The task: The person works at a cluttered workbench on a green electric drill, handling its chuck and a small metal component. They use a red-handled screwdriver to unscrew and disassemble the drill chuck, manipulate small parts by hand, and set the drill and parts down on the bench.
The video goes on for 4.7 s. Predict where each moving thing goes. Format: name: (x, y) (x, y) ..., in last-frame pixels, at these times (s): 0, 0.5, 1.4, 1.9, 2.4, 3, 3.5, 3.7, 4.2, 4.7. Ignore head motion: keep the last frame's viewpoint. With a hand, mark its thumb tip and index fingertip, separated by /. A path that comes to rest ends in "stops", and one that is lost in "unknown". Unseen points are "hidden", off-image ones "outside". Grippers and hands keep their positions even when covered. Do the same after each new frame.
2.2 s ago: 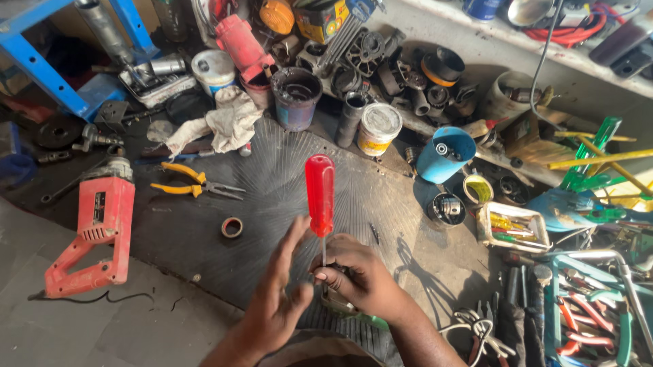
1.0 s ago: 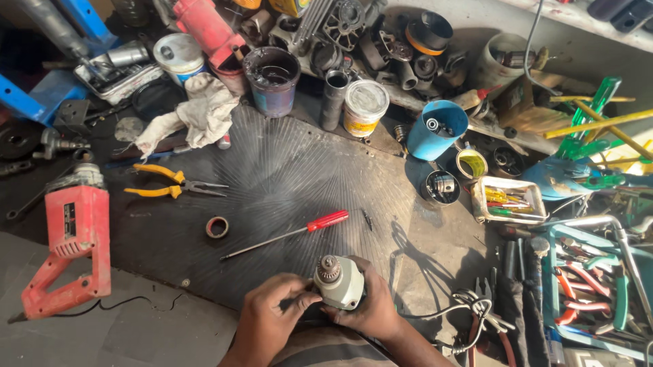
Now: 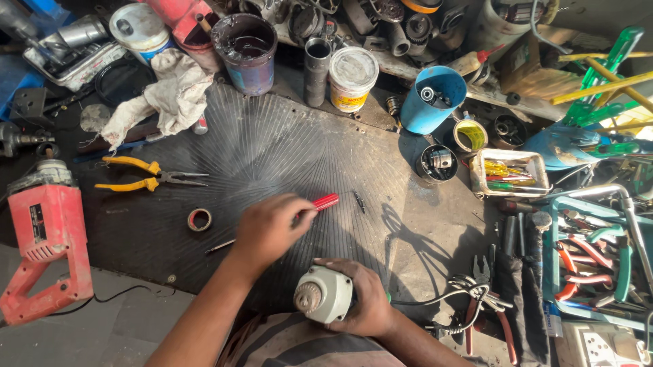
red-handled screwdriver: (314, 207) (319, 205) (268, 343) (296, 330) (320, 259) (381, 206) hidden hidden (205, 331) (300, 346)
green electric drill body: (349, 296) (338, 297) (345, 309) (341, 304) (337, 306) (341, 300) (340, 277) (345, 275) (349, 270) (345, 268)
grey gear housing with drill chuck: (321, 295) (314, 314) (324, 326) (323, 324) (314, 323) (317, 303) (323, 268) (326, 263) (330, 259) (323, 256)
small dark screw: (302, 215) (375, 211) stops
left hand: (311, 216)/(307, 210) (311, 212)/(306, 206) (269, 346)/(271, 337) (250, 333)/(255, 318) (202, 268)/(209, 240) (296, 257)/(303, 230) (298, 272)/(309, 215) (298, 206)/(322, 159) (323, 172)/(315, 117) (330, 163)/(338, 97)
right hand: (320, 321)/(330, 265) (319, 336)/(318, 276) (320, 343)/(319, 287) (318, 339)/(317, 284) (316, 338)/(313, 285) (316, 341)/(316, 270) (324, 305)/(318, 242) (324, 300)/(322, 238) (328, 297)/(327, 235) (318, 292)/(321, 233)

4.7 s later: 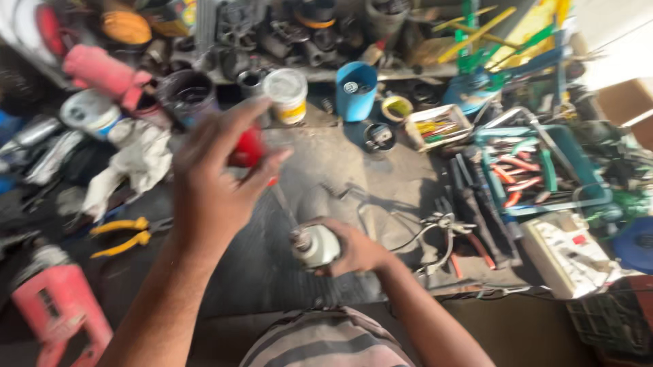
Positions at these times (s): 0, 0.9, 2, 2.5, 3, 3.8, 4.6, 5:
red-handled screwdriver: (271, 181) (217, 205) (272, 202) (251, 209) (234, 217) (247, 234) (313, 212) (313, 212)
green electric drill body: (335, 248) (346, 247) (335, 259) (331, 265) (333, 261) (333, 259) (338, 278) (339, 276)
grey gear housing with drill chuck: (313, 245) hidden (306, 263) (300, 269) (305, 264) (307, 263) (321, 315) (320, 310)
left hand: (281, 146)/(268, 97) (194, 204)/(175, 168) (276, 233)/(281, 206) (265, 240)/(267, 228) (259, 241)/(260, 228) (282, 240)/(274, 230) (288, 287)/(291, 270) (291, 295)/(304, 285)
right hand: (320, 277)/(305, 227) (309, 254)/(291, 238) (316, 289)/(297, 243) (317, 295)/(296, 250) (316, 292)/(294, 247) (319, 292)/(297, 242) (334, 329)/(313, 279) (328, 327)/(312, 274)

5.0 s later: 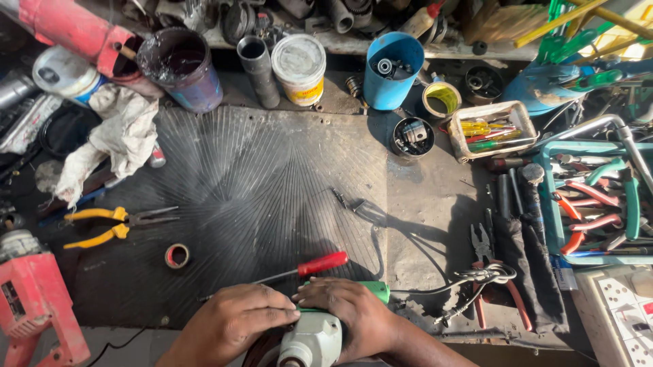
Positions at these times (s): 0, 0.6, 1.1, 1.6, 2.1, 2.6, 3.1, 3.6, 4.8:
green electric drill body: (337, 304) (336, 305) (337, 301) (337, 287) (330, 286) (314, 287) (319, 286) stops
grey gear housing with drill chuck: (308, 343) (303, 322) (304, 312) (305, 293) (297, 299) (257, 261) (261, 264) (259, 267) (266, 229)
small dark screw: hidden (290, 281) (329, 200) stops
left hand: (276, 326)/(292, 317) (283, 275)/(284, 271) (303, 214)/(304, 203) (308, 311)/(300, 262) (285, 306)/(279, 266) (219, 246)/(240, 220) (240, 250)/(269, 242) (233, 252)/(259, 245) (268, 253)/(245, 212)
right hand: (315, 361)/(305, 299) (318, 355)/(302, 288) (320, 345)/(301, 276) (312, 319)/(309, 258) (307, 321)/(304, 258) (308, 322)/(302, 260) (314, 320)/(309, 261) (314, 318)/(310, 258) (312, 323)/(307, 264)

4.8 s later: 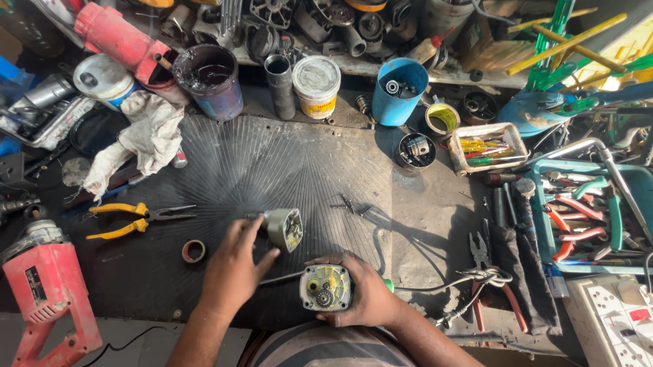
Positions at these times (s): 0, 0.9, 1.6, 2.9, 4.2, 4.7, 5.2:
green electric drill body: (328, 287) (327, 288) (328, 288) (327, 287) (328, 287) (330, 262) (361, 275)
grey gear housing with drill chuck: (281, 228) (286, 187) (286, 187) (286, 187) (286, 187) (286, 187) (278, 193)
left hand: (277, 254)/(258, 215) (324, 313)/(314, 290) (320, 310)/(311, 292) (319, 308)/(312, 291) (321, 311)/(310, 299) (281, 219)/(261, 180) (286, 204)/(272, 181)
right hand: (320, 320)/(316, 264) (326, 322)/(316, 265) (323, 323)/(315, 264) (322, 321)/(314, 263) (321, 317)/(315, 260) (320, 285)/(344, 232) (350, 280)/(364, 230)

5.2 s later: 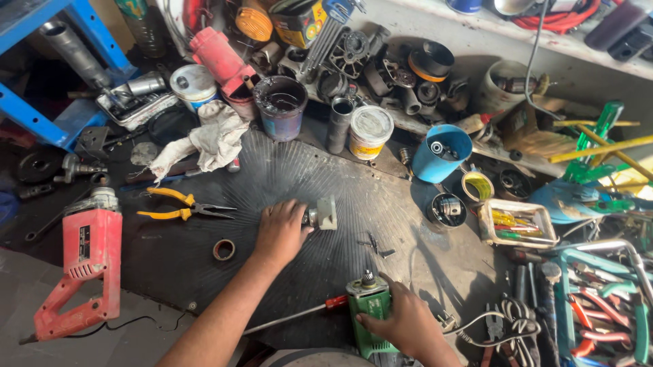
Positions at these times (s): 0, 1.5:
green electric drill body: (372, 316) (456, 338)
left hand: (314, 229)/(307, 205) (242, 319)/(243, 305)
right hand: (359, 319)/(382, 273) (330, 232)/(357, 192)

